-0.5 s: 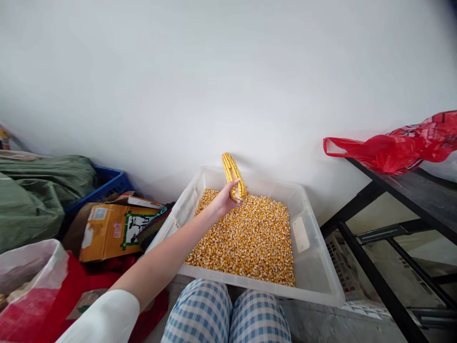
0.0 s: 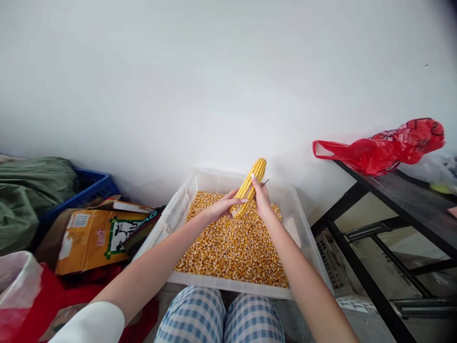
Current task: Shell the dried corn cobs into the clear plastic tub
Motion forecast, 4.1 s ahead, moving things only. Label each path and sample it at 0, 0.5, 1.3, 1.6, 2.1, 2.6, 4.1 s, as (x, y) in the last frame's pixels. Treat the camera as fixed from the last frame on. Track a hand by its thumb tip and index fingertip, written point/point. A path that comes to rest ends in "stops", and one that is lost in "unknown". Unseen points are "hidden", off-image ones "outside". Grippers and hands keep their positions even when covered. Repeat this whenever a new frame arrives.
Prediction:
dried yellow corn cob: (251, 186) (253, 193) (250, 192) (249, 193) (248, 193) (229, 195) (219, 215)
thin metal shelling pick: (264, 184) (270, 192) (263, 190) (264, 190) (265, 189) (246, 187) (229, 213)
left hand: (244, 203)/(247, 190) (248, 204)/(248, 192) (241, 209)/(245, 195) (239, 209)/(247, 195) (247, 197)/(249, 193) (226, 179)/(237, 189) (219, 186)/(221, 191)
right hand: (254, 177)/(254, 183) (260, 185)/(262, 192) (251, 187)/(257, 194) (251, 187)/(258, 194) (253, 185)/(259, 194) (248, 190)/(245, 192) (229, 213)/(231, 218)

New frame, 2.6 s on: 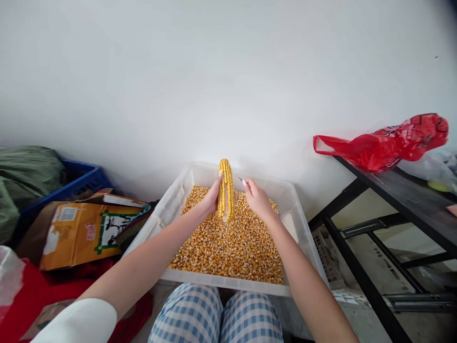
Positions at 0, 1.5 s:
dried yellow corn cob: (226, 191) (215, 210)
thin metal shelling pick: (243, 182) (225, 209)
left hand: (222, 174)/(234, 184) (215, 181)/(217, 186)
right hand: (245, 185)/(242, 188) (225, 208)/(227, 214)

